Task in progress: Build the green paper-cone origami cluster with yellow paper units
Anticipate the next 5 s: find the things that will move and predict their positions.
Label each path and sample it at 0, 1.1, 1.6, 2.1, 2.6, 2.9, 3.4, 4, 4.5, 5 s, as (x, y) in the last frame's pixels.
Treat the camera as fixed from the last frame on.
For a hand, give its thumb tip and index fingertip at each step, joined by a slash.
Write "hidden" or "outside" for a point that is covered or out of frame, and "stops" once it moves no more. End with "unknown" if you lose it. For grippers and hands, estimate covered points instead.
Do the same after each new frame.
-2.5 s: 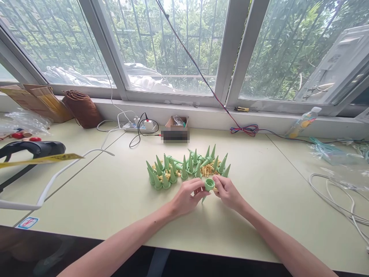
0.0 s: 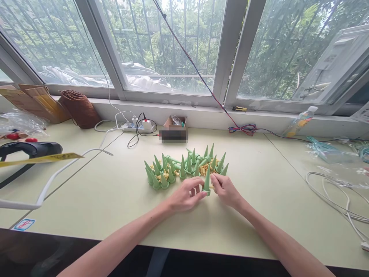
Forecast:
green cone: (207, 184) (207, 186) (204, 191) (205, 188) (206, 188) (207, 189) (208, 189) (208, 192) (206, 186) (205, 186)
left hand: (207, 193)/(206, 193) (203, 178)/(201, 192) (209, 190)/(206, 199) (209, 193)/(201, 198) (209, 195)/(205, 198) (210, 196)/(208, 198) (208, 195)/(210, 195) (198, 191)/(210, 189) (201, 185)/(203, 183) (207, 185)/(202, 195)

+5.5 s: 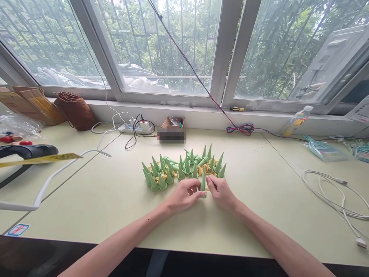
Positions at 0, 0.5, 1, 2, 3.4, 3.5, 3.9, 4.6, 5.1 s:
left hand: (206, 192)/(201, 195) (204, 193)/(208, 191) (202, 188)/(212, 182) (201, 184)/(207, 181) (205, 184)/(204, 194) (206, 184)/(203, 194) (205, 185)/(206, 196) (203, 184)/(206, 183) (204, 182)/(203, 184)
right hand: (207, 179)/(214, 188) (205, 177)/(212, 189) (202, 180)/(211, 190) (204, 179)/(213, 186) (201, 189)/(211, 193) (201, 190)/(212, 193) (201, 190)/(210, 194) (200, 189)/(209, 193) (212, 172)/(219, 182)

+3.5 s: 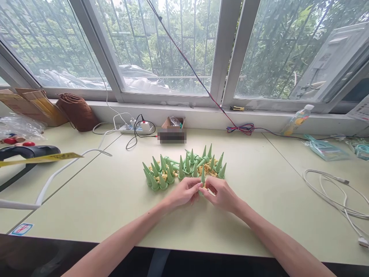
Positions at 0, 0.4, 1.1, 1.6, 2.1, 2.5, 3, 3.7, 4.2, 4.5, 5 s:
green cone: (203, 180) (203, 181) (202, 181) (201, 183) (203, 183) (203, 185) (203, 187) (201, 188) (201, 193) stops
yellow valve piece: (203, 189) (203, 189) (204, 189) (205, 187) (206, 188) (208, 189) (208, 189) (207, 190) (207, 195) stops
left hand: (206, 184)/(204, 193) (206, 185)/(207, 195) (204, 183)/(206, 183) (204, 181)/(204, 183) (205, 183)/(206, 185) (206, 185)/(204, 187) (207, 187)/(201, 190) (204, 185)/(195, 196) stops
right hand: (202, 189)/(212, 193) (201, 189)/(210, 193) (201, 189)/(210, 193) (213, 171)/(220, 181) (208, 176)/(213, 185) (208, 175)/(215, 185) (209, 175)/(217, 184) (211, 176)/(218, 184) (212, 175)/(211, 171) stops

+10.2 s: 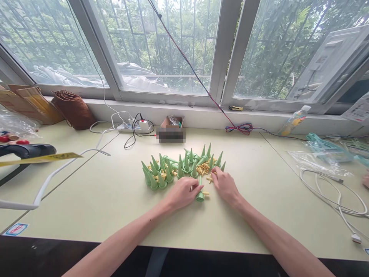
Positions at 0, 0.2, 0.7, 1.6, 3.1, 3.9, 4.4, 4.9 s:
green cone: (200, 192) (200, 192) (200, 192) (206, 198) (198, 185) stops
yellow valve piece: (206, 193) (206, 193) (207, 194) (212, 199) (201, 178) stops
small yellow plug: (210, 179) (210, 179) (207, 176) (204, 177) (205, 177) (204, 178) stops
left hand: (202, 185)/(195, 195) (202, 184)/(196, 193) (206, 191)/(203, 189) (211, 201)/(209, 197) (197, 181)/(201, 182) stops
right hand: (213, 173)/(211, 174) (212, 173)/(211, 175) (207, 176)/(206, 181) (204, 178)/(207, 181) (208, 174)/(208, 177) (206, 177)/(207, 183) (206, 178)/(205, 183) (204, 180)/(203, 182)

